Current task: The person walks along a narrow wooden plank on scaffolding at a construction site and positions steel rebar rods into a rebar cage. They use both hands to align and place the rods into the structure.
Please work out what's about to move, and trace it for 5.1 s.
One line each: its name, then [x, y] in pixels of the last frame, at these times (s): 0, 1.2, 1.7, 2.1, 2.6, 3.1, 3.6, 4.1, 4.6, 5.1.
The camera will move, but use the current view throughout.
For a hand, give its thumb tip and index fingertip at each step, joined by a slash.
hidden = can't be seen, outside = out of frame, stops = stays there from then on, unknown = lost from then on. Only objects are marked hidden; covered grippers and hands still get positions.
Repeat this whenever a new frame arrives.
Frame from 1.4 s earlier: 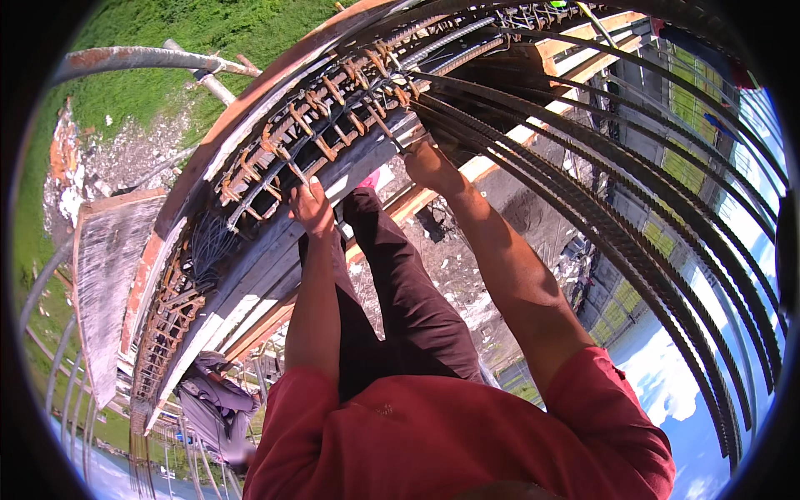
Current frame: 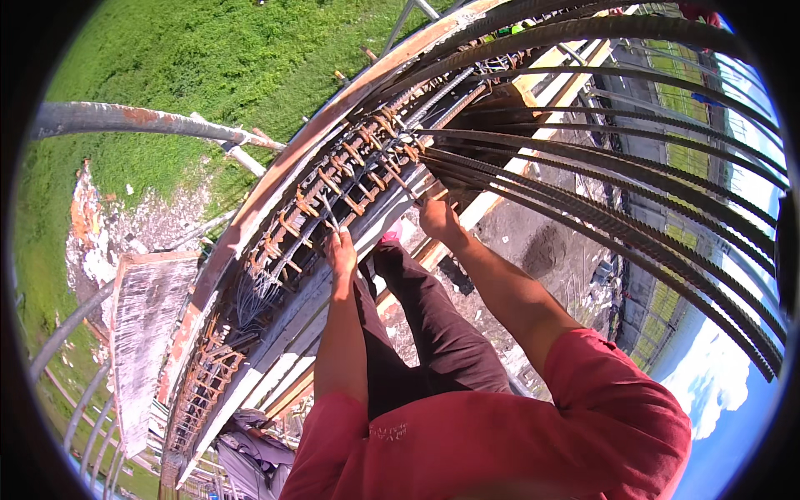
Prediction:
bent steel rebar-tying hook: [404, 184] [428, 191] [431, 188] [435, 183] [432, 200] [411, 222] [707, 135] hidden hidden hidden
short thin steel rod: [330, 214] [338, 119] [335, 118] [333, 118] [333, 121] [343, 129] stops
left hand: [343, 226]/[338, 227] [358, 129]/[341, 141] [350, 122]/[339, 133] [346, 124]/[341, 135] [347, 128]/[341, 138] [431, 222]/[441, 225] [709, 251]/[702, 158] [732, 136]/[721, 124] [728, 133]/[722, 123] [724, 119]/[718, 112]
right hand: [421, 206]/[424, 205] [448, 227]/[453, 224] [448, 219]/[453, 221] [446, 215]/[451, 212] [449, 233]/[457, 230] [437, 260]/[432, 250] [613, 245]/[636, 225] [553, 353]/[560, 342] [565, 432]/[549, 434] [584, 443]/[570, 443]

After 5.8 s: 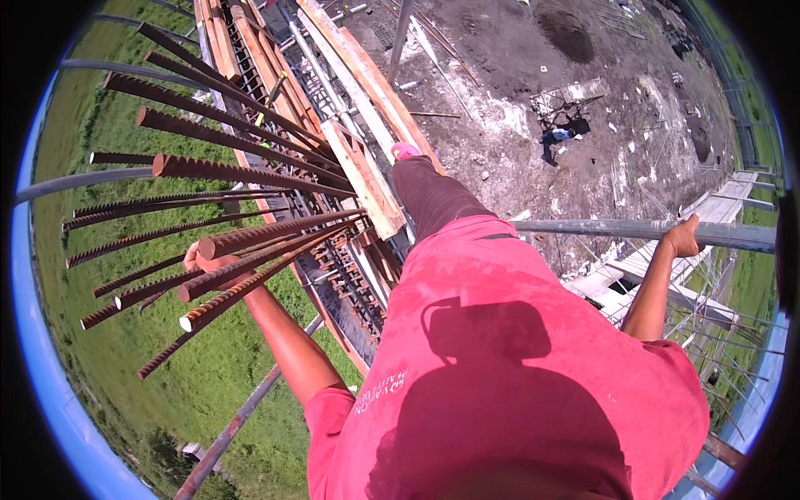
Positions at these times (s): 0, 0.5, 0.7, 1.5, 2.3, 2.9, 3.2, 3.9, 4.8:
claw hammer with yellow handle: [270, 100] [270, 100] [270, 100] [270, 100] [261, 118] [351, 67] [381, 134] [336, 283] [329, 251]
bent steel rebar-tying hook: hidden hidden hidden hidden hidden hidden [179, 268] hidden [381, 371]
left hand: [196, 247]/[195, 246] [191, 240]/[189, 235] [194, 259]/[192, 255] [229, 310]/[237, 309] [231, 315]/[238, 313] [235, 265]/[237, 259] [223, 245]/[226, 242] [209, 215]/[207, 218] [377, 358]/[380, 354]
right hand: [694, 212]/[684, 229] [699, 223]/[691, 255] [697, 225]/[694, 266] [296, 81]/[292, 80] [295, 105]/[296, 105] [388, 71]/[387, 65] [411, 113]/[410, 109] [353, 243]/[343, 243] [332, 229]/[321, 225]

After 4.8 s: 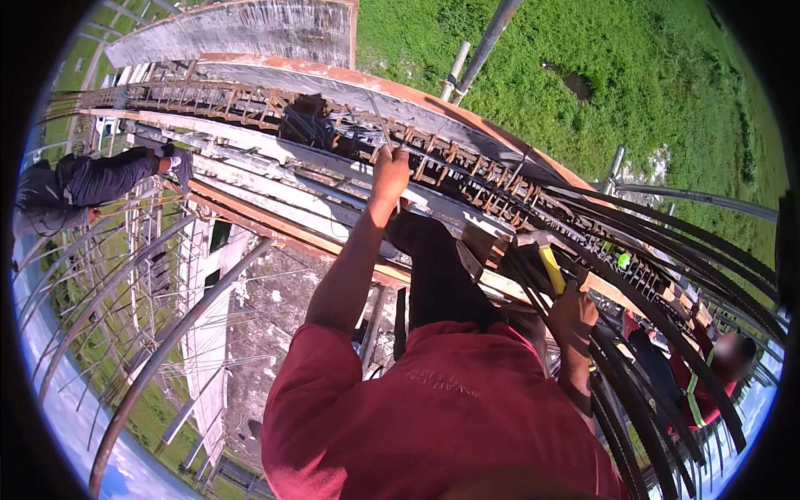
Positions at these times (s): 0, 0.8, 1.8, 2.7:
claw hammer with yellow handle: [550, 265] [567, 294] [559, 286] [548, 206]
left hand: [406, 148]/[403, 151] [334, 125]/[330, 138] [352, 146]/[330, 143] [522, 172]/[515, 169]
right hand: [559, 299]/[571, 295] [577, 326]/[587, 312] [572, 314]/[576, 309] [533, 249]/[543, 251]

